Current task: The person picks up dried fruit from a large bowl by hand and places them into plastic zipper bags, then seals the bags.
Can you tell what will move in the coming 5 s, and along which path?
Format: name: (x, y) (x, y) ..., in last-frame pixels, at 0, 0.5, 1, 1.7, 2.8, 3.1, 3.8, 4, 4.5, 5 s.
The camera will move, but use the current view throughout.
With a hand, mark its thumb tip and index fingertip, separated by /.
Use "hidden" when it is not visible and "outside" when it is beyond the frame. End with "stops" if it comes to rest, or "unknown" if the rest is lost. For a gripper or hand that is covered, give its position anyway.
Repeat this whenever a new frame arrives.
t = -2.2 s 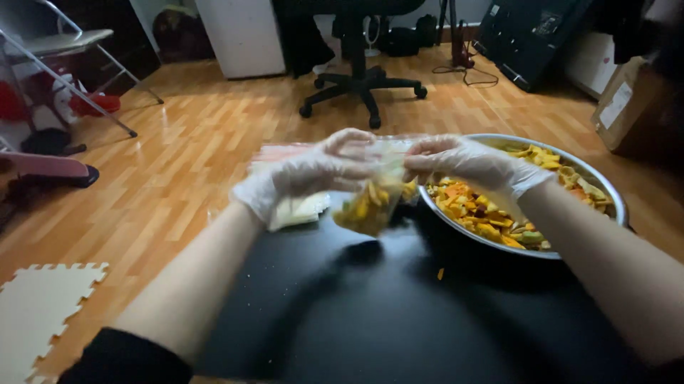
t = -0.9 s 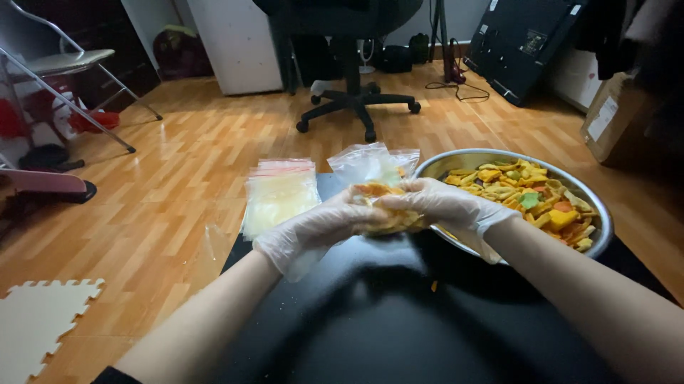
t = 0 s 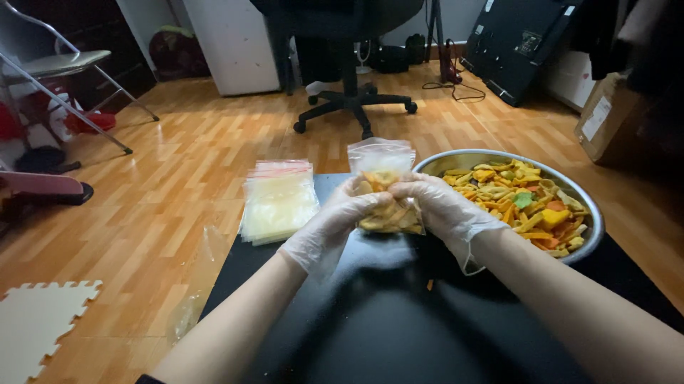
clear zipper bag of dried fruit: (386, 192) (385, 182) (381, 182) (381, 172) (386, 205) stops
left hand: (397, 193)/(383, 173) (369, 164)/(371, 160) (384, 182)/(372, 167) (395, 188)/(381, 176) (363, 167)/(360, 170) (362, 169)/(358, 171) (354, 171)/(356, 172) (355, 172)/(359, 174) (362, 170)/(363, 170) (373, 168)/(374, 167)
right hand: (377, 187)/(378, 179) (383, 175)/(389, 163) (381, 179)/(388, 177) (392, 174)/(395, 170) (398, 166)/(404, 166) (402, 163)/(407, 165) (399, 167)/(401, 166) stops

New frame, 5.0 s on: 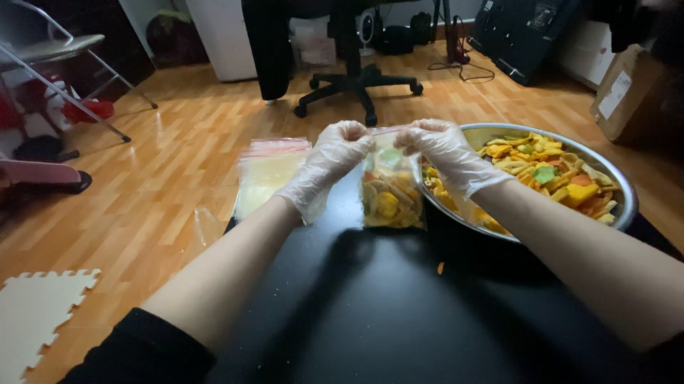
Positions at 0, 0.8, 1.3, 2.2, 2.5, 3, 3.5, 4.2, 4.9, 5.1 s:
clear zipper bag of dried fruit: (391, 181) (391, 177) (388, 165) (376, 146) (375, 150) (369, 158) (344, 161) (349, 168) (367, 173) (361, 170)
left hand: (374, 141)/(375, 141) (382, 133)/(379, 134) (404, 192)/(400, 174) (385, 142)/(377, 142) (381, 134)/(364, 140) (389, 138)/(379, 137) (330, 137)/(337, 148) (332, 157)/(318, 148) (348, 156)/(347, 146) (307, 148)/(309, 132)
right hand: (396, 136)/(400, 136) (394, 135)/(396, 134) (405, 123)/(402, 120) (394, 139)/(392, 139) (385, 145)/(375, 139) (367, 139)/(367, 135) (445, 165)/(459, 151) (448, 168)/(459, 165) stops

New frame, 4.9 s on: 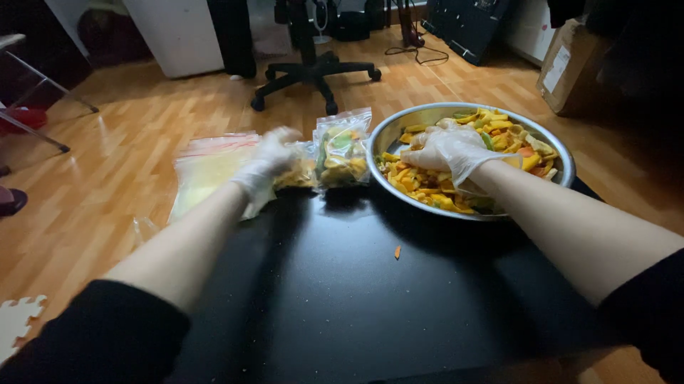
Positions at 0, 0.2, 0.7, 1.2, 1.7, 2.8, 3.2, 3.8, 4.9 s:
clear zipper bag of dried fruit: (298, 167) (283, 165) stops
clear zipper bag with red strip: (210, 173) (210, 173) (233, 184) (211, 171) (208, 195) (314, 162) (322, 162) (269, 162) (264, 168)
left hand: (303, 148)/(301, 137) (257, 143)/(258, 125) (232, 170)/(232, 164) (207, 132)/(208, 133) (294, 160)/(282, 165) (331, 157)/(320, 163) (331, 175)/(331, 172) (355, 156)/(356, 151) (299, 185)/(290, 157)
right hand: (401, 154)/(414, 148) (403, 151)/(414, 147) (402, 154)/(415, 149) (404, 153)/(416, 148) (406, 130)/(414, 124) (334, 120)/(318, 164) (347, 106)/(321, 149) (332, 97)/(294, 132) (320, 95)/(276, 149)

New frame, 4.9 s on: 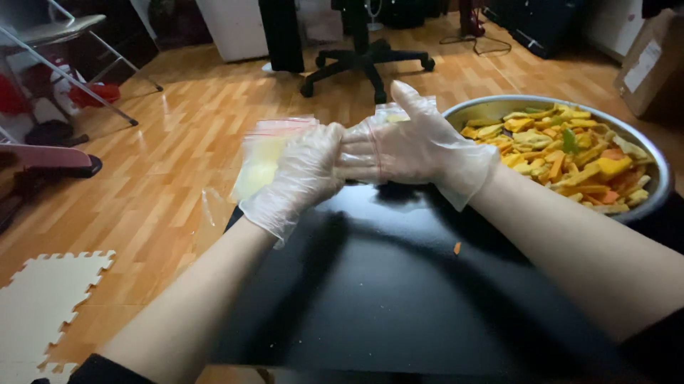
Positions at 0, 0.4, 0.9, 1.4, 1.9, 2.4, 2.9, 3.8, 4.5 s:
clear zipper bag with red strip: (358, 151) (382, 162) (392, 157) (397, 158) (401, 163) (395, 173) (385, 189) stops
orange dried fruit piece: hidden hidden hidden hidden hidden hidden (442, 113) (361, 209) (359, 211)
left hand: (352, 176)/(347, 147) (396, 177)/(387, 143) (405, 149)/(393, 144) (415, 127)/(409, 132) (414, 121)/(417, 127) (431, 117)/(431, 128) (410, 121)/(413, 128) (408, 121)/(409, 128) (410, 127)/(410, 135)
right hand: (387, 84)/(337, 138) (389, 88)/(358, 129) (421, 81)/(367, 137) (425, 84)/(370, 138) (471, 155)/(472, 144) (451, 168)/(452, 157) (428, 107)/(432, 115) (423, 129)/(424, 125) (446, 135)/(451, 130)

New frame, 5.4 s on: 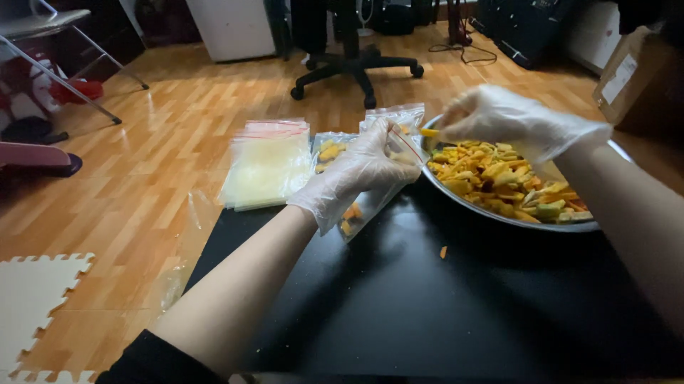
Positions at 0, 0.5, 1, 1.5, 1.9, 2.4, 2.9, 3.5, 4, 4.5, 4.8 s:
yellow dried fruit stick: (430, 132) (369, 201) (370, 200) hidden hidden hidden hidden hidden hidden hidden hidden
left hand: (398, 131)/(396, 137) (401, 125)/(398, 138) (401, 127)/(398, 138) (404, 128)/(402, 139) (407, 125)/(404, 137) (403, 123)/(400, 133) (405, 122)/(402, 133) (401, 127)/(398, 139) (402, 127)/(398, 138) (399, 127)/(394, 132) (412, 124)/(406, 132)
right hand: (440, 143)/(437, 134) (422, 177)/(429, 166) (410, 97)/(417, 111) (456, 170)/(455, 163) (459, 121)/(453, 108) (446, 171)/(442, 164) (435, 142)/(439, 135) (449, 167)/(454, 154) (406, 117)/(413, 131) (431, 178)/(448, 165) (425, 175)/(443, 169)

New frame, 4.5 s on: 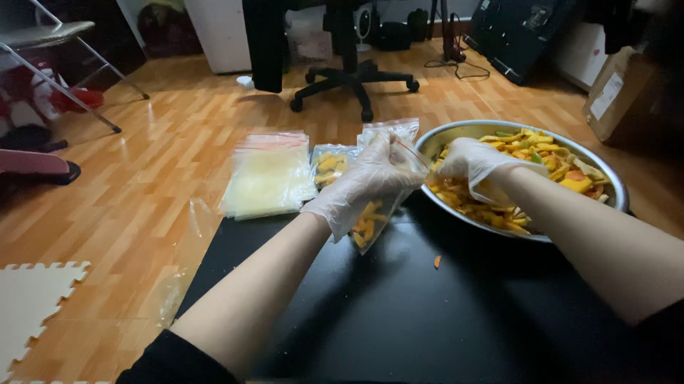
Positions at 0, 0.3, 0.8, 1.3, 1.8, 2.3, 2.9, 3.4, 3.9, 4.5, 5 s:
yellow-orange dried fruit strip: hidden hidden (428, 120) (406, 121) hidden hidden hidden hidden hidden hidden hidden
pale dried fruit slice: hidden hidden hidden hidden hidden hidden hidden hidden (440, 120) (380, 211) (381, 212)
left hand: (399, 138)/(393, 143) (412, 135)/(405, 142) (405, 127)/(400, 135) (401, 123)/(398, 129) (401, 136)/(394, 144) (406, 140)/(399, 147) stops
right hand: (429, 187)/(446, 175) (424, 183)/(441, 178) (426, 112)/(427, 115) (398, 132)/(407, 127) (433, 158)/(432, 149) (439, 174)/(440, 166) (461, 163)/(471, 157) (453, 154)/(463, 149) (432, 134)/(440, 125) (409, 124)/(418, 132) (441, 134)/(446, 131)

